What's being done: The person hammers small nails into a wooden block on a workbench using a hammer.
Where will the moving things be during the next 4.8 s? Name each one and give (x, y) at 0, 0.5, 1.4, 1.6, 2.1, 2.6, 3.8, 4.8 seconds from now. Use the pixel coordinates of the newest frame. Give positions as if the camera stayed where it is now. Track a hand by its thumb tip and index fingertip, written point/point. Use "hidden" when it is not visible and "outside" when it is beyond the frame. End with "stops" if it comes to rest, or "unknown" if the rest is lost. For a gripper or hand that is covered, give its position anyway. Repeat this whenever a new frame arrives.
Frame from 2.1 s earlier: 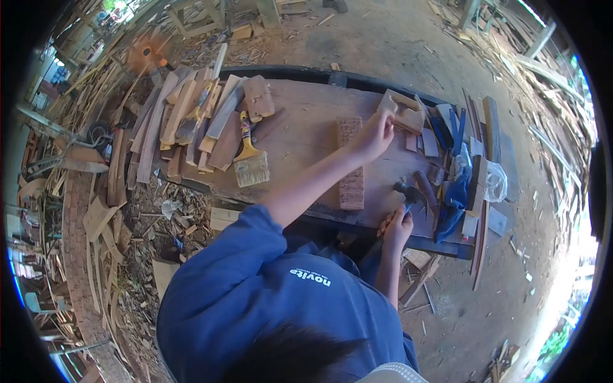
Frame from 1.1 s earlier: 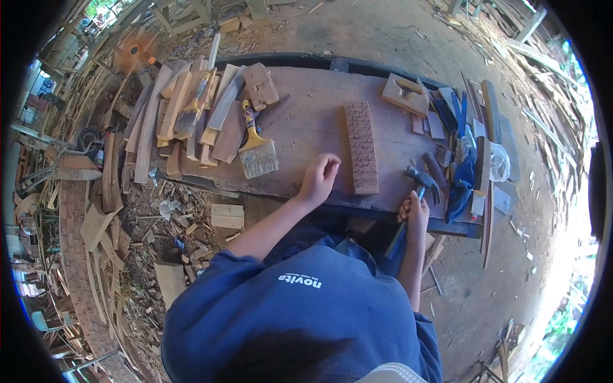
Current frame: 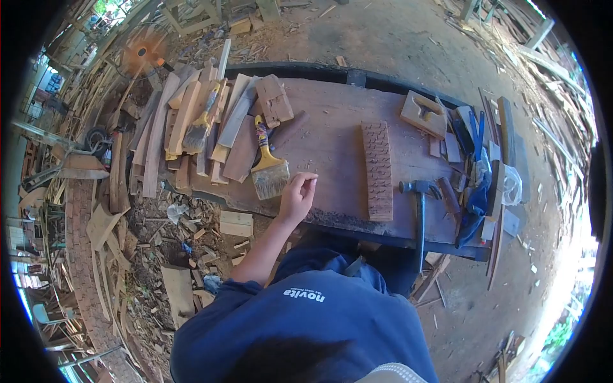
left hand: (315, 181)/(316, 178) (317, 182)/(319, 179) (319, 187)/(321, 183) (293, 240)/(293, 240) (239, 271)/(240, 269) (222, 267)/(223, 265) (256, 269)/(256, 266) (383, 200)/(382, 196)

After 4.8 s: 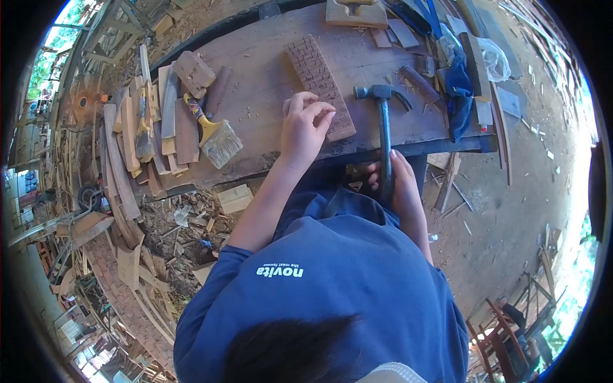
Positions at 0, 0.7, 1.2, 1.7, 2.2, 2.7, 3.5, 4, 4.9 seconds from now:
claw hammer with blue handle: (384, 123) (384, 121) (386, 119) (358, 126) (354, 122) (351, 116) (354, 124) (395, 114) (399, 118)
left hand: (331, 114)/(329, 110) (330, 109)/(328, 104) (330, 113)/(327, 109) (325, 114)/(323, 105) (323, 115)/(319, 106) (324, 116)/(320, 110) (324, 115)/(321, 109) (325, 93)/(319, 89) (355, 7)/(346, 2)
right hand: (390, 151)/(380, 155) (393, 146)/(382, 150) (389, 154)/(381, 147) (372, 173)/(373, 140) (366, 171)/(366, 137) (365, 170)/(365, 137) (368, 173)/(367, 140) (394, 146)/(386, 140) (402, 144)/(387, 139)

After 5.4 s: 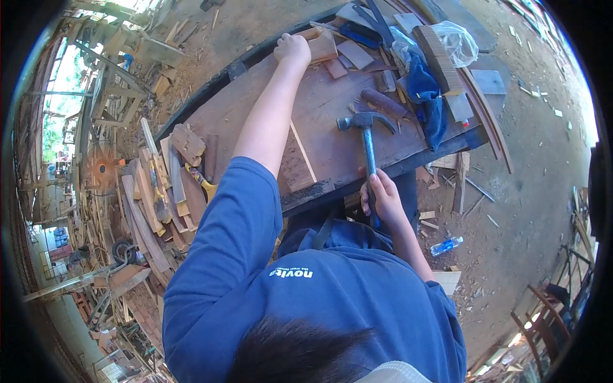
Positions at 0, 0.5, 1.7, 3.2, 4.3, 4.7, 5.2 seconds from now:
claw hammer with blue handle: (369, 146) (366, 149) (366, 149) (365, 149) (309, 176) stops
left hand: (303, 46)/(294, 42) (305, 49)/(298, 46) (239, 142)/(237, 142) (288, 168)/(285, 165) stops
right hand: (372, 174)/(360, 171) (390, 176)/(394, 162) outside (374, 190)/(363, 193) (323, 209)/(332, 202) stops

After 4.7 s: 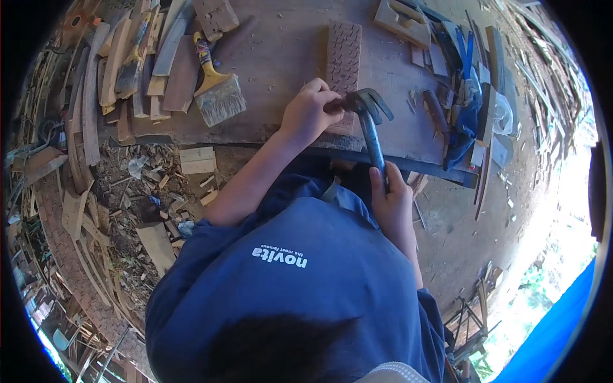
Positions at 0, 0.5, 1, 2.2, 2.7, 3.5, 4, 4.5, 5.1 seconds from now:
claw hammer with blue handle: (370, 127) (379, 130) (383, 128) (406, 148) (415, 153) (409, 157) (409, 157) (418, 123) (415, 125)
wooden block studded with nails: (342, 75) (342, 75) (342, 75) (338, 73) (342, 61) (332, 69) (332, 69) (332, 69) (332, 64)
left hand: (341, 111)/(337, 102) (341, 110)/(338, 104) (341, 110)/(338, 104) (341, 133)/(323, 96) (303, 106)/(321, 73) (364, 129)/(365, 122) (358, 132)/(359, 133) (332, 29)/(328, 24) (337, 16)/(334, 12)
right hand: (374, 170)/(380, 166) (375, 172)/(379, 168) (385, 171)/(389, 166) (395, 179)/(388, 182) (405, 177)/(393, 186) (402, 180)/(388, 187) (402, 180)/(388, 187) (415, 146)/(418, 154) (302, 115)/(351, 85)

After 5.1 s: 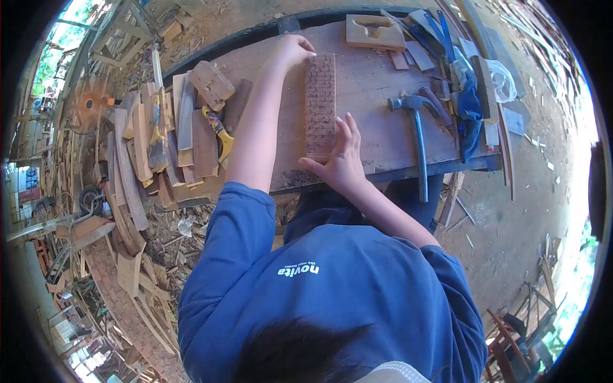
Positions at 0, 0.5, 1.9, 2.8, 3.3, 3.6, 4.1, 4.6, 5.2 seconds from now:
left hand: (313, 54)/(310, 51) (300, 44)/(308, 55) (284, 36)/(289, 33) (281, 40)/(284, 42) (281, 46)/(282, 46) (290, 67)/(286, 65) (329, 167)/(337, 162) (323, 154)/(321, 152) (323, 139)/(320, 114)
right hand: (309, 157)/(341, 117) (314, 154)/(336, 115) (313, 158)/(350, 123) (313, 160)/(348, 117) (323, 158)/(357, 117) (365, 162)/(369, 151) (419, 159)/(426, 153) (418, 160)/(427, 153) (417, 164)/(427, 154)

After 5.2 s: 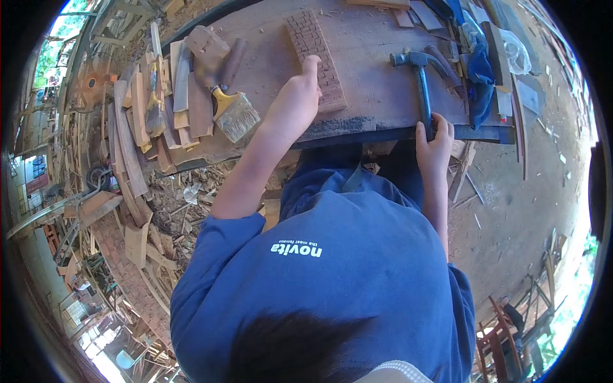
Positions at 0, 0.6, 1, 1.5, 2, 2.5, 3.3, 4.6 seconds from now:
claw hammer with blue handle: (422, 89) (422, 89) (422, 89) (415, 87) (413, 99) (365, 115) (342, 122) (341, 124)
left hand: (317, 91)/(314, 66) (318, 88)/(320, 79) (323, 90)/(315, 81) (323, 93)/(309, 87) (325, 106)/(320, 109) (325, 107)/(310, 105) (323, 112)/(311, 106) (324, 114)/(312, 111)
right hand: (422, 124)/(434, 115) (423, 124)/(433, 114) (424, 123)/(435, 114) (420, 96)/(407, 95) (413, 107)/(403, 105) (369, 141)/(371, 122) (346, 144)/(349, 123) (341, 150)/(348, 129)

